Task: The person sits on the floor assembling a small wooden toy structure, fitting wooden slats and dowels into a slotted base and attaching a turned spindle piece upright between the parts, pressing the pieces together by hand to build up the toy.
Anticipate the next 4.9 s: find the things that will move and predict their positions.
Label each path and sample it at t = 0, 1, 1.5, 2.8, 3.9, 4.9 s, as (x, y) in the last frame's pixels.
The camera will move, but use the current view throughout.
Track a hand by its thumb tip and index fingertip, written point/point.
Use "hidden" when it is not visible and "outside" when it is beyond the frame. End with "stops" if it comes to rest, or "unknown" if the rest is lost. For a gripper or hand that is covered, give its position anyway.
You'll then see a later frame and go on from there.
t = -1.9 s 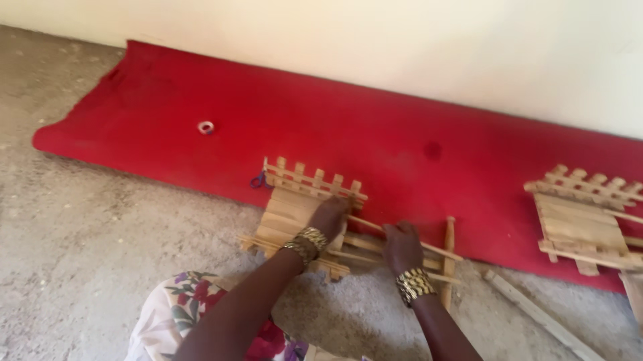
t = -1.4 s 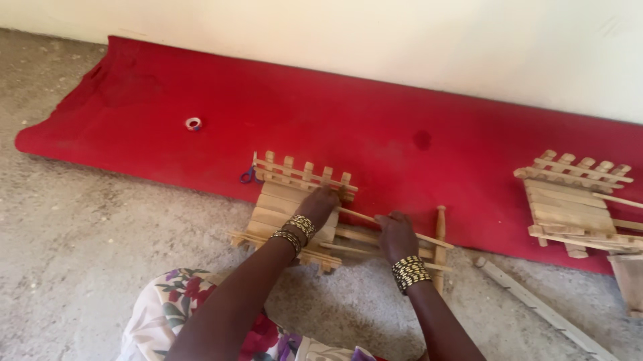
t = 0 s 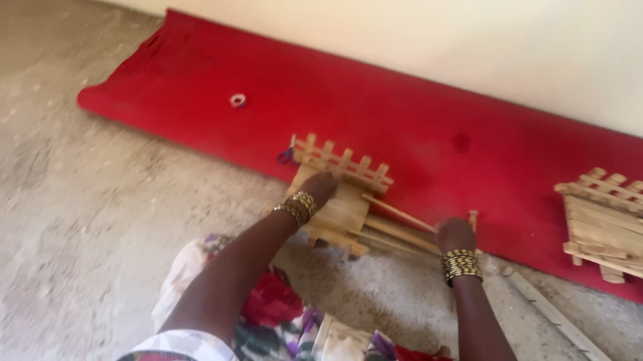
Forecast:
left hand: (332, 189)/(331, 189) (291, 180)/(298, 175) (309, 192)/(304, 201) (362, 253)/(362, 235) stops
right hand: (439, 228)/(438, 232) (309, 200)/(309, 202) (347, 219)/(340, 216) (448, 246)/(451, 249) (384, 240)/(384, 243) (380, 237)/(382, 240)

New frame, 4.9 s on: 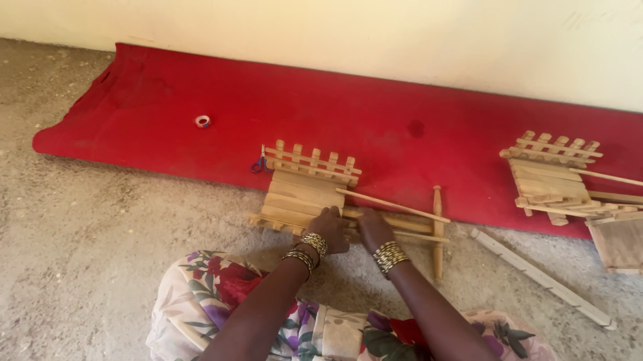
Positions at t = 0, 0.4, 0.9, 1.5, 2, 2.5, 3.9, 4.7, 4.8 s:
left hand: (343, 246)/(347, 228) (342, 243)/(344, 226) (343, 245)/(344, 211) (343, 244)/(344, 218) (353, 258)/(353, 228) (371, 232)/(348, 190) (369, 240)/(353, 194) (370, 242)/(362, 200) (386, 257)/(379, 216)
right hand: (360, 227)/(363, 230) (424, 231)/(436, 229) (350, 209)/(351, 209) (427, 220)/(438, 190) (361, 224)/(365, 229) (423, 200)/(426, 212) (376, 198)/(379, 203) (444, 213)/(451, 219) (436, 215)/(445, 218)

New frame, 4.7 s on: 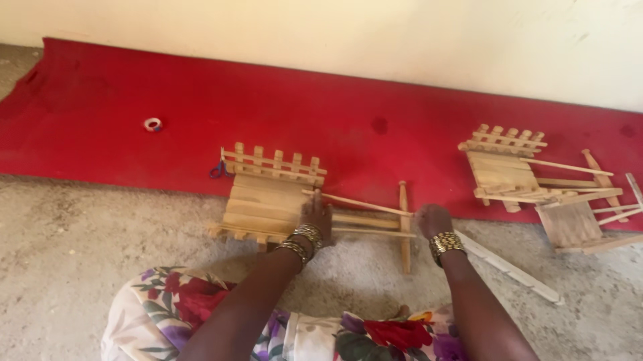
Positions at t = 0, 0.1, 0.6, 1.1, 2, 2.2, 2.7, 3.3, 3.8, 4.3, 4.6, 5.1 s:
wooden toy cart with spindle yoke: (296, 206) (300, 206) (301, 206) (302, 210) (300, 206) (299, 206) (290, 173) (308, 199) (279, 183) (284, 176) (297, 166) (296, 146)
left hand: (340, 241)/(331, 200) (357, 255)/(348, 214) (364, 273)/(367, 225) (385, 246)/(375, 206) (365, 252)/(361, 230) (370, 245)/(357, 228) (373, 161)/(368, 157) (340, 138)/(323, 115) (253, 72)/(262, 41) (282, 67)/(292, 41) (301, 64)/(303, 27) (293, 42)/(296, 13)
right hand: (410, 208)/(417, 213) (403, 210)/(411, 213) (397, 226)/(406, 223) (399, 199)/(400, 204) (405, 189)/(405, 196) (439, 185)/(439, 184) (418, 178)/(416, 173) (347, 138)/(348, 134) (304, 160)/(304, 159) (296, 115)/(310, 98) (318, 134)/(322, 119) (305, 157)/(313, 162)

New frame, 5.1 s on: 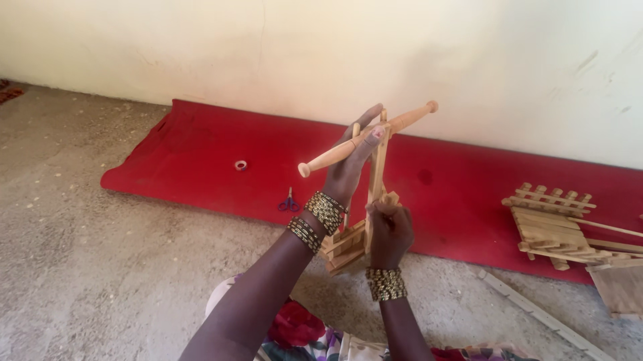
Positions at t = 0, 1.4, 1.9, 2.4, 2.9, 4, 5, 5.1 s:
wooden toy cart with spindle yoke: (372, 196) (367, 196) (374, 194) (373, 195) (372, 193) (341, 198) stops
left hand: (379, 132)/(377, 109) (376, 130)/(377, 110) (379, 134)/(379, 112) (378, 133)/(376, 113) (375, 132)/(374, 110) (351, 136)/(354, 124) (339, 150)/(349, 131) (338, 157)/(337, 116)
right hand: (371, 203)/(377, 208) (374, 167)/(378, 163) (391, 183)/(392, 181) (388, 174)/(387, 171) (391, 143)/(391, 137) (344, 160)/(342, 156) (354, 153)/(352, 152) (348, 160)/(343, 155)

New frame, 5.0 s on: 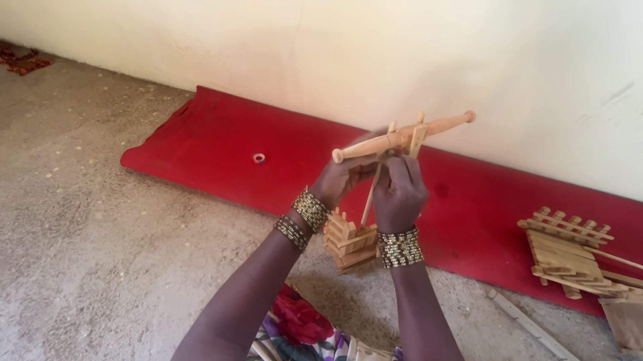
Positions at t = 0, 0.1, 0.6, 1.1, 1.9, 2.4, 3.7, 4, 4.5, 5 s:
wooden toy cart with spindle yoke: (370, 201) (369, 200) (366, 215) (357, 221) (370, 216) (398, 211) stops
left hand: (373, 155)/(383, 136) (374, 162)/(375, 121) (325, 133)/(386, 120) (348, 130)/(397, 123) (340, 133)/(399, 128) (418, 176)/(417, 178) (420, 183)/(410, 181) (421, 182)/(412, 176) (418, 182)/(406, 186) (423, 182)/(402, 191)
right hand: (389, 159)/(387, 158) (382, 166)/(377, 161) (375, 159)/(378, 150) (365, 156)/(363, 158) (393, 152)/(391, 146) (439, 149)/(438, 145) (466, 136)/(450, 135) (485, 127)/(469, 129) (472, 140)/(473, 133) (472, 139)/(467, 136)

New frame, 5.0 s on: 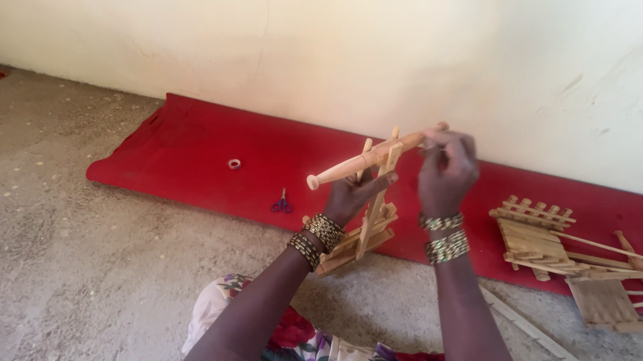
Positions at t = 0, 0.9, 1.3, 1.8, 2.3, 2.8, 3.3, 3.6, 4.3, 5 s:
wooden toy cart with spindle yoke: (372, 209) (370, 209) (371, 210) (372, 209) (366, 190) (366, 195) (364, 196) (362, 195) (363, 200) (365, 201)
left hand: (392, 180)/(372, 190) (374, 171)/(381, 169) (373, 172)/(379, 172) (373, 170)/(380, 167) (364, 190)/(367, 187) (355, 200)/(360, 203) (358, 212)/(357, 202) stops
right hand: (434, 136)/(429, 133) (395, 184)/(396, 180) (390, 203)/(389, 199) (382, 206)/(381, 206) (365, 207)/(369, 201) (370, 203)/(370, 201) (370, 214)/(370, 209) (358, 216)/(366, 208) (361, 250)/(364, 247) (361, 239)/(364, 236)

